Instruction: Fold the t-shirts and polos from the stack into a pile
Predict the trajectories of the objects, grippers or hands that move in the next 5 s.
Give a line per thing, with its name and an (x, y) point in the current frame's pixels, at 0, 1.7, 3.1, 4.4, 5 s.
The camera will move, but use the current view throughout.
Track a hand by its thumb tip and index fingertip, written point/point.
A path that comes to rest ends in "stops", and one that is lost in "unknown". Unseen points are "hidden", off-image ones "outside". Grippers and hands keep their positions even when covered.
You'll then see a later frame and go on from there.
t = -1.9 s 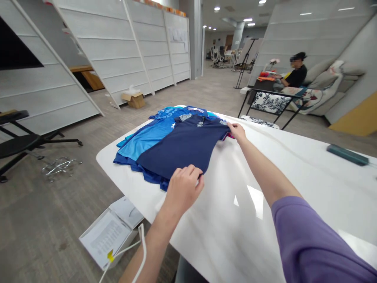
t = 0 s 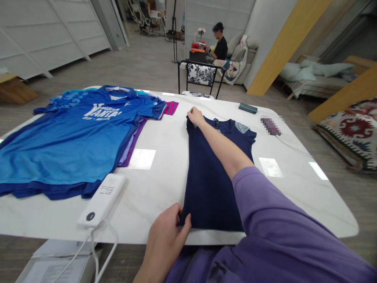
navy t-shirt with lace shoulders: (213, 179) (231, 174) (227, 167) (251, 200) (226, 169)
left hand: (187, 214)/(183, 222) (287, 227)/(285, 222) (236, 233)/(241, 223) (230, 233)/(234, 226) (225, 160)/(221, 146)
right hand: (189, 114)/(190, 114) (251, 130)/(251, 128) (221, 128)/(223, 124) (307, 246)/(298, 232) (225, 156)/(226, 144)

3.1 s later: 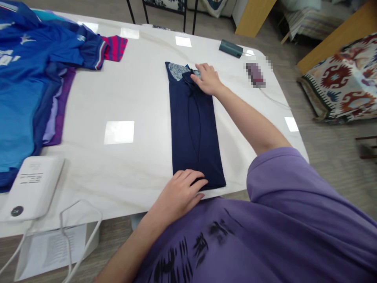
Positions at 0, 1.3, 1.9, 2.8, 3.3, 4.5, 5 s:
navy t-shirt with lace shoulders: (196, 130) (206, 165) (196, 133) (213, 130) (280, 132) hidden hidden
blue Yantai marathon t-shirt: (21, 94) (21, 94) (21, 94) (21, 94) hidden outside outside
left hand: (202, 194)/(208, 184) (172, 213)/(180, 203) (195, 121)/(190, 104) (220, 162)/(220, 163) (307, 166)/(299, 164) (4, 163)/(3, 159) (11, 160)/(14, 160)
right hand: (190, 79)/(193, 73) (263, 202)/(256, 192) (195, 116)/(198, 102) (225, 110)/(226, 105) (292, 118)/(297, 114) (75, 60)/(86, 62) (61, 40)/(63, 36)

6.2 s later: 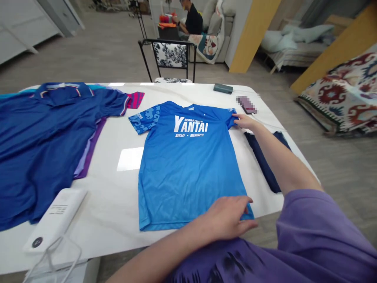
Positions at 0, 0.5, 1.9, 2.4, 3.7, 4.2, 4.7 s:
blue Yantai marathon t-shirt: (190, 164) (191, 172) (191, 172) (191, 172) (182, 176) (178, 172) (196, 168)
left hand: (255, 223)/(251, 205) (162, 210)/(164, 190) (150, 132)/(146, 125) (164, 123)/(157, 115) (131, 236)/(127, 242) (130, 236)/(134, 235) (182, 227)/(193, 217)
right hand: (232, 122)/(231, 116) (216, 139)/(220, 124) (211, 121)/(219, 115) (210, 111)/(215, 106) (116, 126)/(128, 124) (124, 109)/(128, 110) (187, 99)/(184, 103)

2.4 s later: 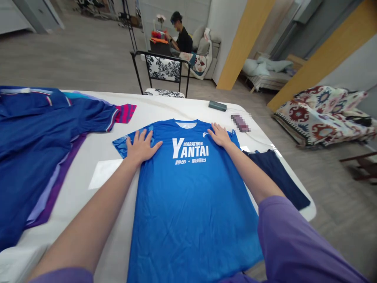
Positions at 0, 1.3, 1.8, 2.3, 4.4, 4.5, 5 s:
blue Yantai marathon t-shirt: (191, 197) (184, 205) (178, 200) (198, 192) (200, 186) (200, 186) (196, 190)
left hand: (161, 141)/(152, 132) outside outside outside/(206, 269) (260, 252)/(252, 236) (267, 253)/(258, 236) (271, 249)/(268, 247)
right hand: (209, 130)/(212, 124) (104, 149)/(118, 144) (114, 126)/(118, 127) (187, 118)/(184, 121) unknown

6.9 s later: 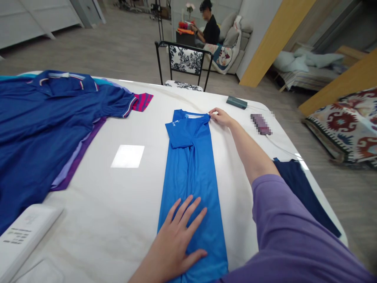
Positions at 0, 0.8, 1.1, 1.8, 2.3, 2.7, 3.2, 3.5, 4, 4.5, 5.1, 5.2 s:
blue Yantai marathon t-shirt: (191, 181) (190, 177) (189, 176) (193, 195) outside (199, 192) (194, 182) (199, 178) hidden (310, 213) (293, 212) (293, 212)
left hand: (203, 249)/(210, 211) (199, 255)/(206, 210) (202, 260)/(209, 219) outside outside (180, 149)/(177, 151) (185, 149)/(177, 144) (188, 141)/(182, 138) unknown

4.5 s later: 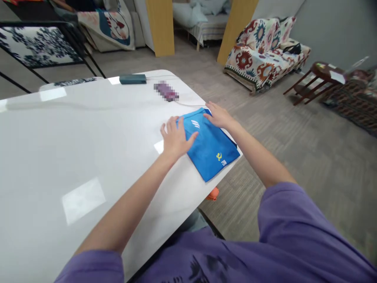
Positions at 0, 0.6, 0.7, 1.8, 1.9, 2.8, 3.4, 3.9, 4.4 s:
blue Yantai marathon t-shirt: (208, 144) (201, 150) stops
royal blue polo with striped trim: outside outside outside outside outside (107, 198) (129, 196) stops
left hand: (195, 133)/(183, 119) (136, 171)/(115, 150) (85, 190)/(61, 173) unknown
right hand: (203, 115)/(204, 106) (168, 126)/(166, 117) (148, 134)/(147, 126) outside outside (136, 115)/(133, 107) (113, 114)/(120, 103) (36, 127)/(47, 117) (46, 143)/(44, 125)

